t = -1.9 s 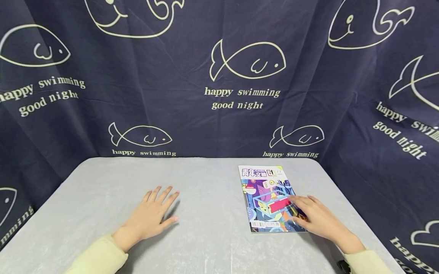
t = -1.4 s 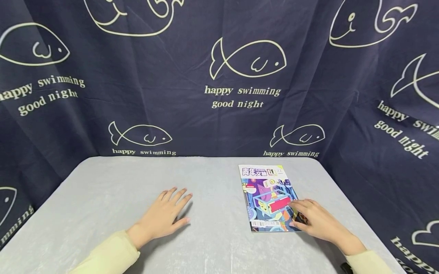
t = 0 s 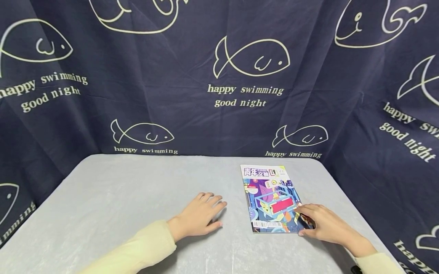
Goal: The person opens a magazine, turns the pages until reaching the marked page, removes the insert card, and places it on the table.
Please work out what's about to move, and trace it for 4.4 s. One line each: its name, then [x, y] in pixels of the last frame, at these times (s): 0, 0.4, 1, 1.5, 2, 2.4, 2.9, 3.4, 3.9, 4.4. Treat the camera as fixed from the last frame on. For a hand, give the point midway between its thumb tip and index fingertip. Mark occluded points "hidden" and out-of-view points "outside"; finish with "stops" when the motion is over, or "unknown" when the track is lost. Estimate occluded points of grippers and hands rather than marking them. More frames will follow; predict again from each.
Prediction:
left hand: [229, 214] [239, 216] [249, 217] [257, 219] [265, 223] [267, 225] stops
right hand: [302, 224] [303, 224] [308, 224] [308, 225] [309, 222] [307, 221] [307, 225] [307, 228] [310, 223] [309, 214]

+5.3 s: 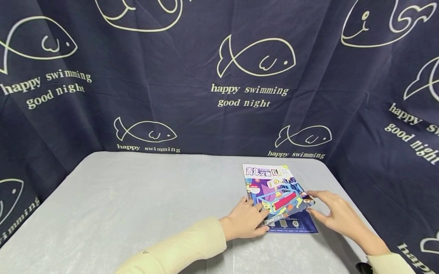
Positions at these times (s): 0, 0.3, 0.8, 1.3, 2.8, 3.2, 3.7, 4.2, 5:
colorful magazine: [277, 196] [277, 196] [277, 196] [277, 196] [277, 196] [276, 196] [276, 196] [271, 196] [262, 195]
left hand: [272, 223] [272, 222] [270, 219] [269, 217] [271, 214] [268, 215] [265, 217] [262, 216] [257, 215]
right hand: [313, 204] [315, 201] [308, 211] [305, 221] [305, 226] [305, 227] [306, 227] [309, 228] [312, 225]

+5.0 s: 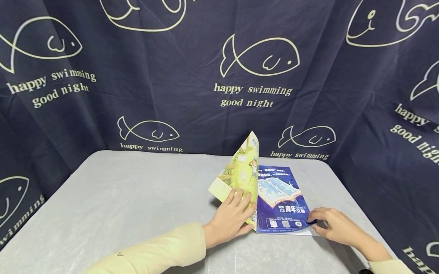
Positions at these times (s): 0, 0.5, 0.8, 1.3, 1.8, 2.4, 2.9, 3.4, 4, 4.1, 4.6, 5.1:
colorful magazine: [265, 196] [258, 196] [257, 197] stops
left hand: [259, 215] [256, 219] [256, 220] [256, 222] [257, 224] [257, 225] [261, 225] [266, 224] [267, 224] [267, 223] [266, 221] [265, 219]
right hand: [314, 227] [315, 226] [315, 225] [315, 221] [314, 219] [314, 215] [314, 212] [313, 210] [313, 208] [313, 207] [316, 200] [313, 206]

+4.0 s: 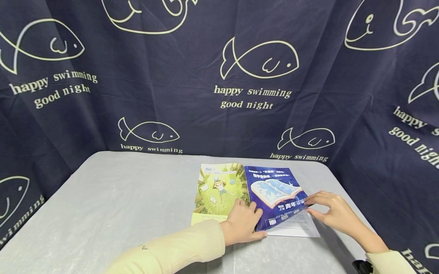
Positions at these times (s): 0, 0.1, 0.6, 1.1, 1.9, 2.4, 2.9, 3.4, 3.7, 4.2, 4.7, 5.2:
left hand: [266, 226] [266, 225] [265, 222] [264, 221] [263, 217] [265, 211] [267, 212] [266, 215] [267, 217] [266, 218] stops
right hand: [312, 209] [312, 209] [315, 202] [312, 207] [305, 220] [305, 225] [305, 228] [305, 230] [305, 231] [307, 230] stops

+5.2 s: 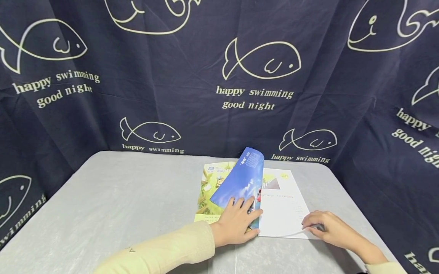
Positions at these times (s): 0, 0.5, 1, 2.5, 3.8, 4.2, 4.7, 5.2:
left hand: [265, 221] [266, 223] [266, 224] [263, 228] [267, 230] [267, 228] [266, 225] [266, 222]
right hand: [310, 230] [311, 232] [310, 232] [311, 227] [312, 214] [311, 213] [312, 204] [313, 203]

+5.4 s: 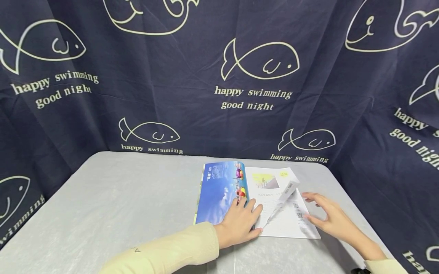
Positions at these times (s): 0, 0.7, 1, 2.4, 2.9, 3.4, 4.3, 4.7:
right hand: [309, 207] [304, 219] [304, 222] [306, 232] [308, 232] [309, 231] [312, 229] [312, 228]

